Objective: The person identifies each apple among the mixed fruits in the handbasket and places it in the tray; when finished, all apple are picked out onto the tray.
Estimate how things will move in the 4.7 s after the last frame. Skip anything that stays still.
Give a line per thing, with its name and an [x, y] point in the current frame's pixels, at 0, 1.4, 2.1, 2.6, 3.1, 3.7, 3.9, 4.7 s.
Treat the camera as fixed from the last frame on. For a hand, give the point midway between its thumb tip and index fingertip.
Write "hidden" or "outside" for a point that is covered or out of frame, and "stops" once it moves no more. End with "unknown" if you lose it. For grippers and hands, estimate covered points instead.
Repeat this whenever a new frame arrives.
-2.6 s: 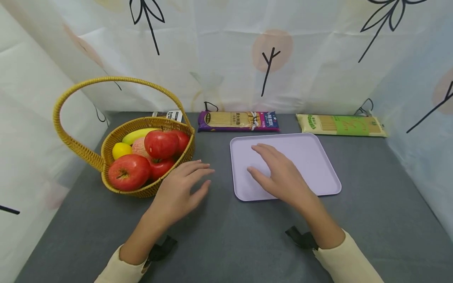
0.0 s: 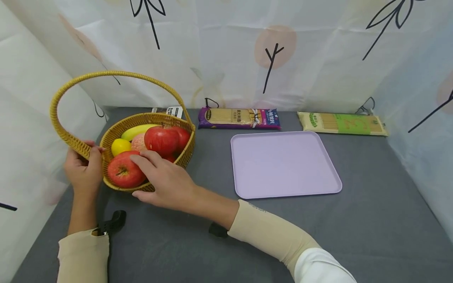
red apple: [126, 169] [131, 171] [147, 174] [166, 166] [179, 158] [213, 138] [228, 133] [242, 137]
right hand: [129, 177] [131, 175] [145, 178] [165, 170] [177, 160] [211, 139] [226, 133] [242, 136]

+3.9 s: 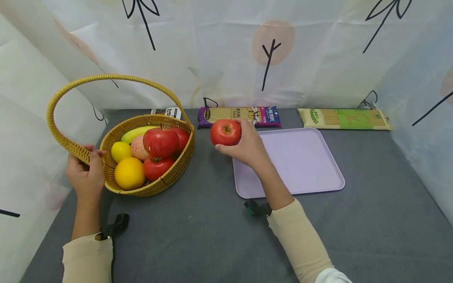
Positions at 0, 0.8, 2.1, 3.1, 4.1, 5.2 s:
red apple: [226, 133] [241, 136] stops
red apple: [161, 142] [161, 142] [161, 142] [161, 142] [158, 146] [145, 179]
right hand: [225, 133] [241, 135] [235, 181] [175, 134] [154, 143] [138, 181]

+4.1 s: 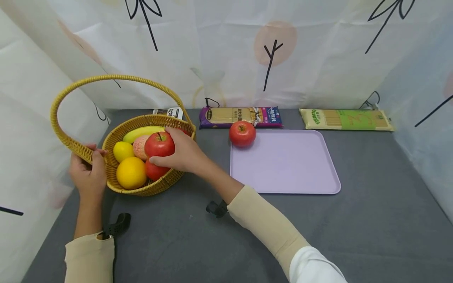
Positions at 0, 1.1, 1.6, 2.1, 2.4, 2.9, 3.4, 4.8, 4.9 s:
red apple: [160, 146] [147, 179] [169, 173] [192, 160] [209, 144] [245, 124] [269, 117] [270, 133] [270, 133]
right hand: [156, 143] [140, 180] [163, 174] [186, 160] [203, 142] [242, 120] [267, 113] [273, 125] [270, 124]

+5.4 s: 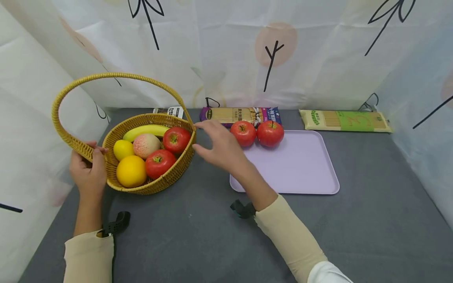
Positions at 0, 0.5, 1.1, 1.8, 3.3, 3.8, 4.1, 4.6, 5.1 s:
red apple: [176, 140] [176, 140] [171, 142] [169, 133] [165, 150] [156, 164] [146, 184] [150, 199] [173, 201]
right hand: [193, 136] [165, 141] [165, 144] [160, 136] [157, 149] [149, 166] [137, 187] [143, 199] [166, 203]

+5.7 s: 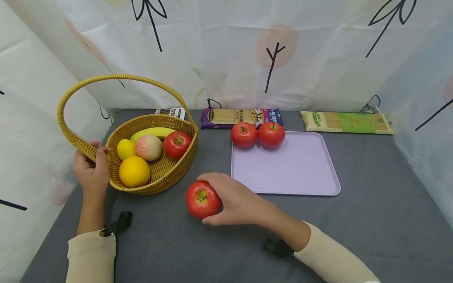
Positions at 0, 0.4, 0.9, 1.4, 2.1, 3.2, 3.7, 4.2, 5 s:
red apple: [204, 199] [225, 193] [251, 183] [277, 178] [300, 142] [300, 135] stops
right hand: [199, 202] [220, 196] [246, 185] [273, 180] [299, 141] [300, 129] [239, 138] [158, 153] [163, 144]

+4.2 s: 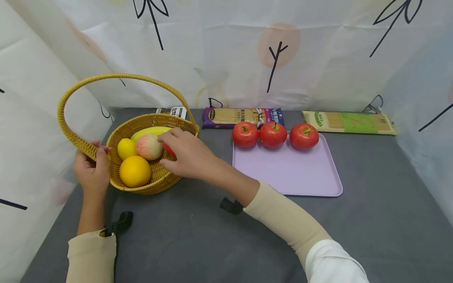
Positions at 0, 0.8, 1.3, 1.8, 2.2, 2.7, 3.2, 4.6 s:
red apple: [172, 147] [171, 145] [169, 142] [168, 140] [164, 136] [163, 138] [169, 139] [220, 151]
right hand: [159, 153] [164, 144] [161, 142] [162, 139] [157, 137] [159, 137] [165, 139] [216, 151]

